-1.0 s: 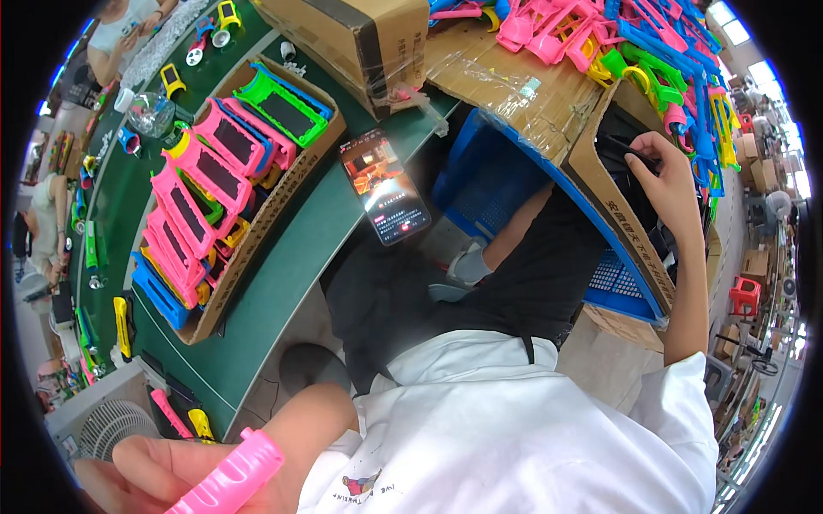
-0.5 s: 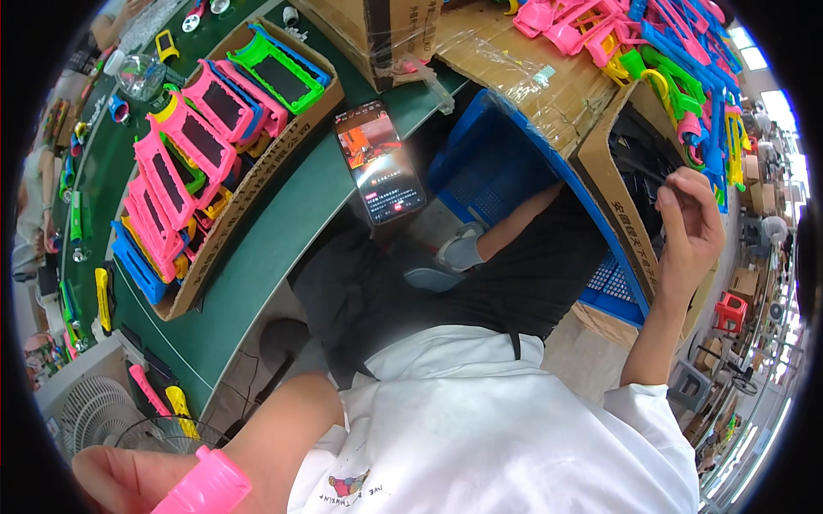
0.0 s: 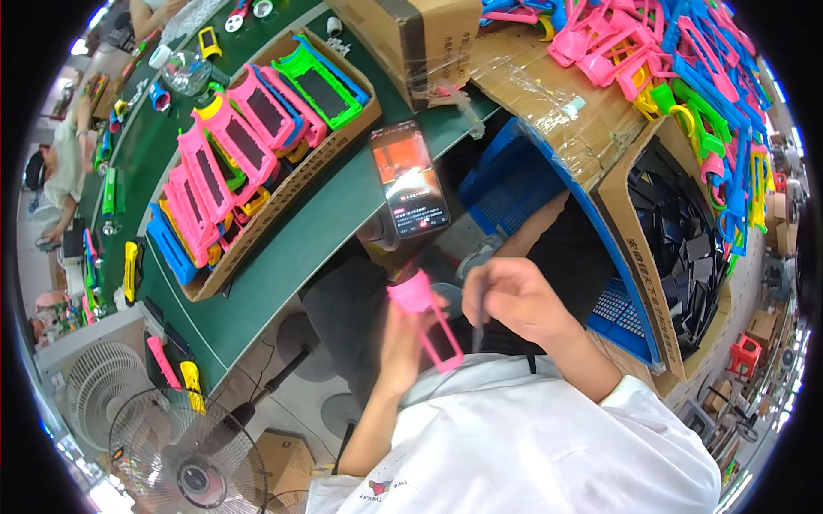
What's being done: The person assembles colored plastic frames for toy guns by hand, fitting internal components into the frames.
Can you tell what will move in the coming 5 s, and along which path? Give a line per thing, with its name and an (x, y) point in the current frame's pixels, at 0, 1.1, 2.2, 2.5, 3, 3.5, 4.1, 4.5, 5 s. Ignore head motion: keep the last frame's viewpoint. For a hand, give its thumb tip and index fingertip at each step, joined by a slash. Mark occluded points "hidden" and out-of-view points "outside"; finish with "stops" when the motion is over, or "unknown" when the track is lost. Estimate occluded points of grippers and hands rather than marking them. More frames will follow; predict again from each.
pink plastic frame: (426, 319) (443, 248) (445, 237) (426, 246) (425, 247) (415, 263) (214, 116) (270, 58) (275, 78)
black rectangular panel: (480, 312) (444, 252) (443, 243) hidden hidden hidden hidden hidden (278, 81)
left hand: (414, 309)/(418, 278) (430, 224)/(438, 217) (435, 227)/(437, 219) (420, 221)/(421, 214) (420, 223)/(418, 223) (425, 257)/(420, 248) (230, 129)/(214, 106) (375, 62)/(353, 39) (589, 50)/(576, 26)
right hand: (492, 299)/(479, 291) (441, 237)/(444, 219) (446, 213)/(451, 204) (429, 236)/(430, 231) (425, 238)/(423, 232) (440, 227)/(441, 217) (470, 276)/(473, 262) (579, 353)/(581, 312) (641, 184)/(649, 166)

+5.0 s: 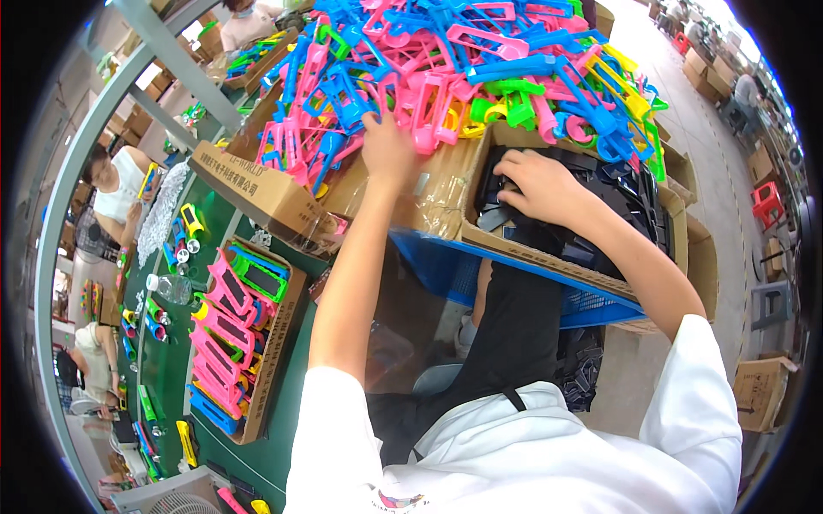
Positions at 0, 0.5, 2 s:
pink plastic frame: (387, 100) (354, 156) (415, 350)
left hand: (407, 130)/(389, 120) (368, 185)/(356, 176) (405, 334)/(407, 326)
right hand: (505, 196)/(502, 176) (516, 180)/(509, 172) (415, 337)/(413, 331)

